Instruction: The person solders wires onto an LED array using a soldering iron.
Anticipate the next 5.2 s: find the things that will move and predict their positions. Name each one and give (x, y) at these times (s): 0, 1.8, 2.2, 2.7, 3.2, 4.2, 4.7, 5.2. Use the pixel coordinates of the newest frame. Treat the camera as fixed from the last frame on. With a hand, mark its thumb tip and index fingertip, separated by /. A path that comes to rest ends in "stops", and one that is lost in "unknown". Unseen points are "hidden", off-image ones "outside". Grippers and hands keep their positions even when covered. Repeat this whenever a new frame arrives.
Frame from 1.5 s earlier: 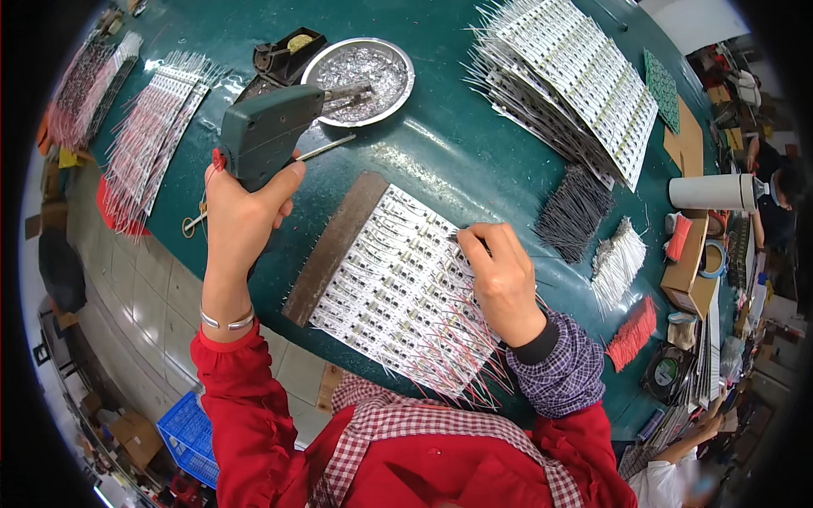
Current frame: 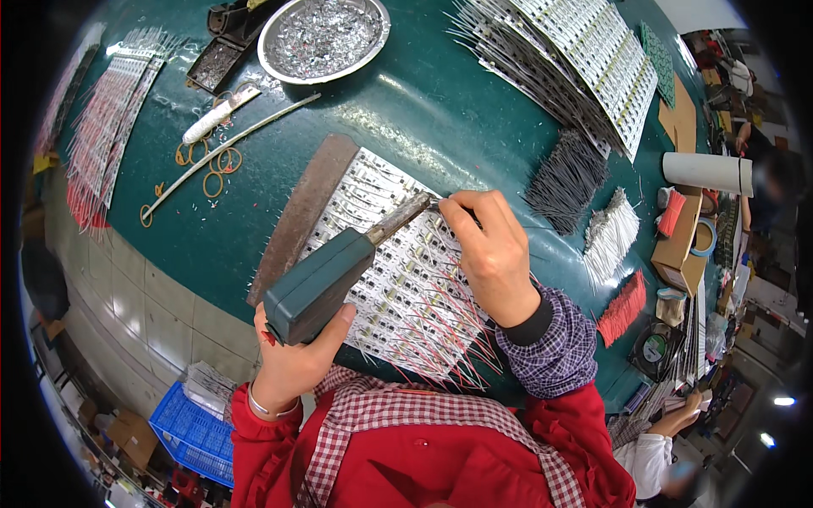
dark green soldering gun: (328, 277) (343, 288) (342, 292) (330, 300) (332, 309) (336, 308) (322, 310) (321, 318)
left hand: (349, 314)/(340, 292) (353, 316)/(345, 299) (350, 317)/(341, 305) (345, 326)/(338, 299) (345, 335)/(337, 313) (346, 333)/(338, 315) (342, 336)/(335, 315) (338, 343)/(330, 318)

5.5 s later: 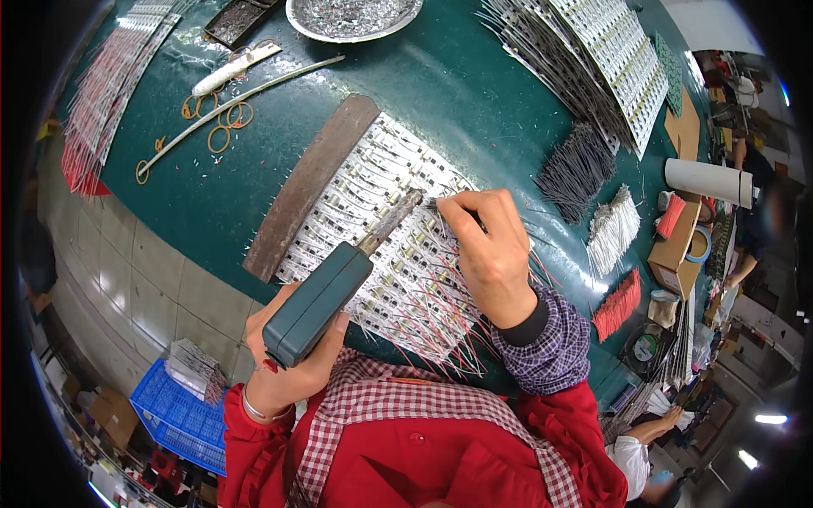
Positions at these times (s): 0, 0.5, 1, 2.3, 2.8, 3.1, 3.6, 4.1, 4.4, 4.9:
dark green soldering gun: (327, 293) (332, 294) (318, 300) (327, 307) (312, 312) (312, 317) (315, 320) (315, 322) (305, 324) (304, 332)
left hand: (341, 319)/(333, 292) (344, 320)/(334, 298) (336, 324)/(328, 300) (337, 333)/(327, 316) (329, 337)/(323, 314) (327, 341)/(320, 317) (329, 344)/(320, 320) (329, 345)/(321, 327) (324, 349)/(317, 327) (322, 352)/(315, 332)
right hand: (459, 227)/(447, 201) (458, 225)/(446, 202) (457, 226)/(444, 202) (450, 237)/(437, 214) (450, 239)/(435, 217) (448, 252)/(433, 227) (447, 249)/(428, 226) (445, 249)/(425, 229) (442, 249)/(427, 228) (442, 262)/(420, 241)

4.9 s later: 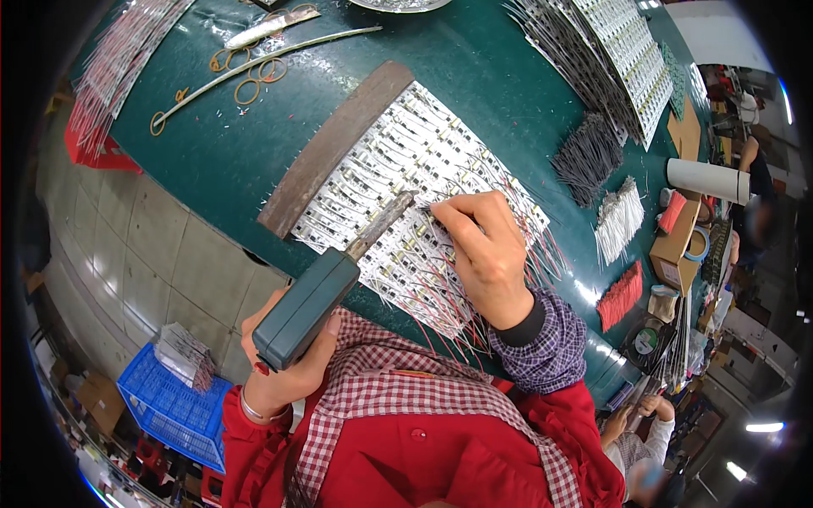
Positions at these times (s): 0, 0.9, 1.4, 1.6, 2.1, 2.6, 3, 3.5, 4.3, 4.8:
dark green soldering gun: (314, 298) (306, 306) (306, 307) (308, 311) (313, 312) (305, 316) (301, 315) (298, 320) (311, 320) (298, 326)
left hand: (332, 321)/(326, 299) (326, 329)/(320, 308) (327, 329)/(320, 310) (327, 331)/(320, 313) (329, 336)/(323, 317) (325, 337)/(318, 318) (324, 337)/(314, 318) (319, 341)/(311, 324) (324, 345)/(315, 326) (318, 351)/(309, 332)
right hand: (460, 233)/(442, 208) (451, 233)/(441, 210) (452, 237)/(437, 217) (450, 236)/(434, 219) (445, 237)/(432, 220) (447, 237)/(430, 220) (461, 245)/(444, 226) (442, 250)/(429, 235) stops

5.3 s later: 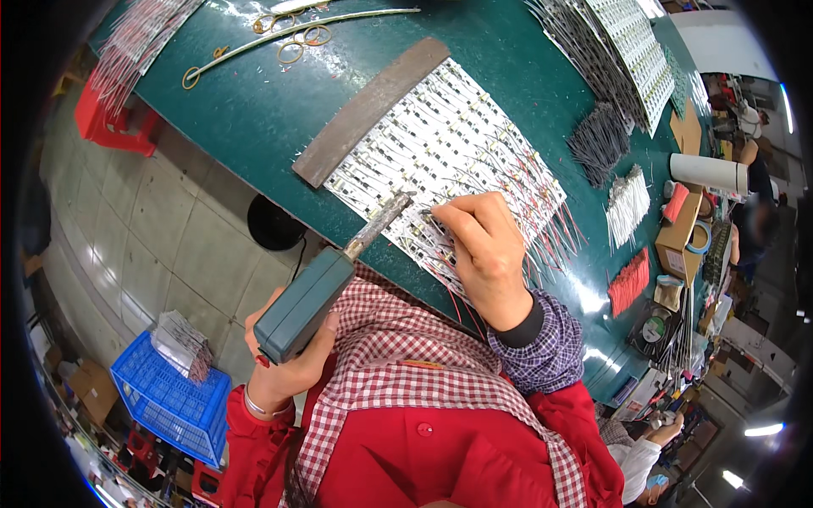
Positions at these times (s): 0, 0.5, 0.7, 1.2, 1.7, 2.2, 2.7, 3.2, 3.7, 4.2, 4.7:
dark green soldering gun: (313, 295) (322, 294) (316, 297) (304, 305) (311, 309) (309, 309) (297, 314) (302, 318) (308, 316) (280, 310) (263, 270)
left hand: (330, 321)/(324, 303) (334, 321)/(329, 303) (332, 323)/(327, 305) (325, 326)/(317, 308) (326, 332)/(322, 312) (324, 333)/(319, 317) (317, 337)/(310, 319) (318, 340)/(312, 324) (320, 340)/(315, 327) (309, 332)/(302, 306) (299, 284)/(286, 256)

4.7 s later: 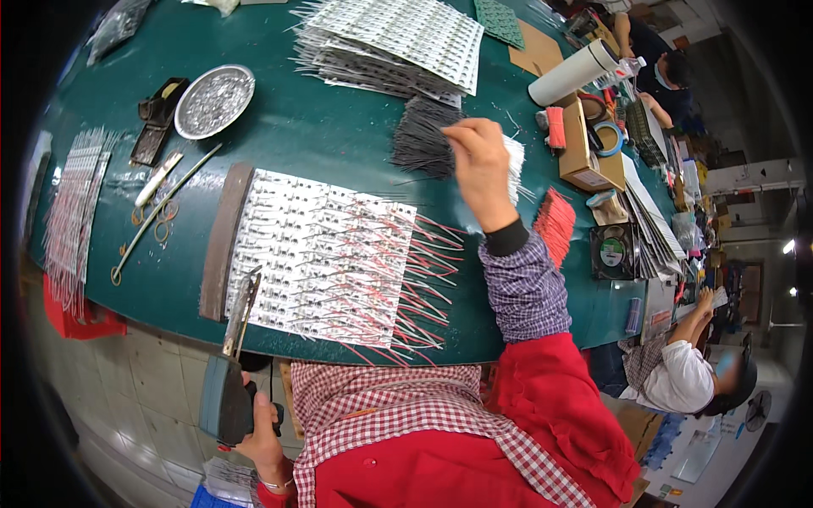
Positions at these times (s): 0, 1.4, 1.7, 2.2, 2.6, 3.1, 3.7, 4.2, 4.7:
dark green soldering gun: (225, 391) (230, 351) (220, 349) (249, 296) (262, 282) (266, 281) (256, 295) (259, 298) (266, 300)
left hand: (254, 391)/(237, 374) (257, 357)/(234, 327) (253, 354)/(226, 325) (276, 318)/(260, 303) (280, 302)/(269, 288) (280, 302)/(272, 290) (276, 315)/(266, 299) (277, 318)/(269, 302) (282, 321)/(273, 307)
right hand: (454, 140)/(451, 135) (391, 172)/(390, 168) (373, 178)/(372, 174) (350, 205)/(332, 193) (351, 208)/(330, 193) (351, 212)/(331, 191) (351, 213)/(332, 191) (349, 223)/(329, 202) (350, 223)/(328, 202)

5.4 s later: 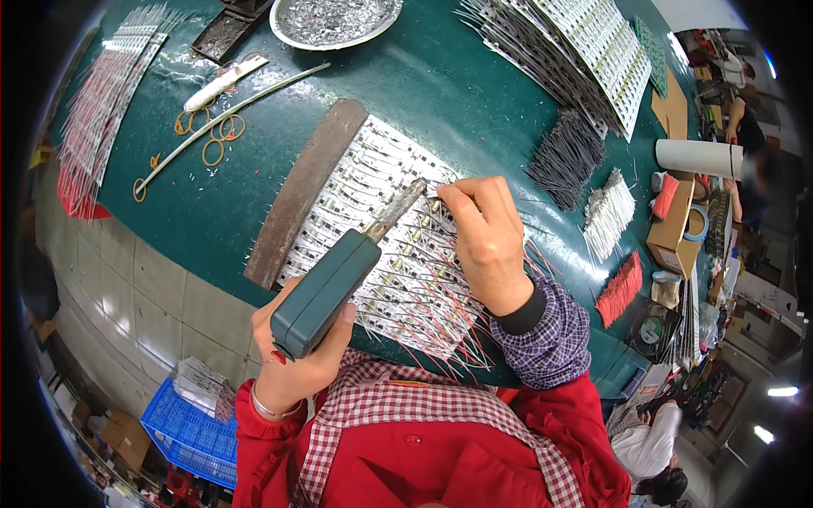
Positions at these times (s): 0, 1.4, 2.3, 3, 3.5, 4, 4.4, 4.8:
dark green soldering gun: (333, 283) (323, 296) (313, 303) (316, 309) (323, 309) (309, 315) (303, 321) (313, 322)
left hand: (346, 310)/(342, 288) (338, 321)/(332, 299) (332, 328)/(326, 306) (332, 334)/(325, 316) (335, 335)/(328, 317) (326, 340)/(319, 320) (322, 343)/(316, 323) (327, 347)/(320, 326)
right hand: (457, 215)/(447, 188) (450, 229)/(438, 201) (450, 227)/(438, 198) (439, 233)/(428, 218) (447, 242)/(428, 217) (444, 241)/(427, 217) (441, 253)/(423, 230) (433, 245)/(419, 230)

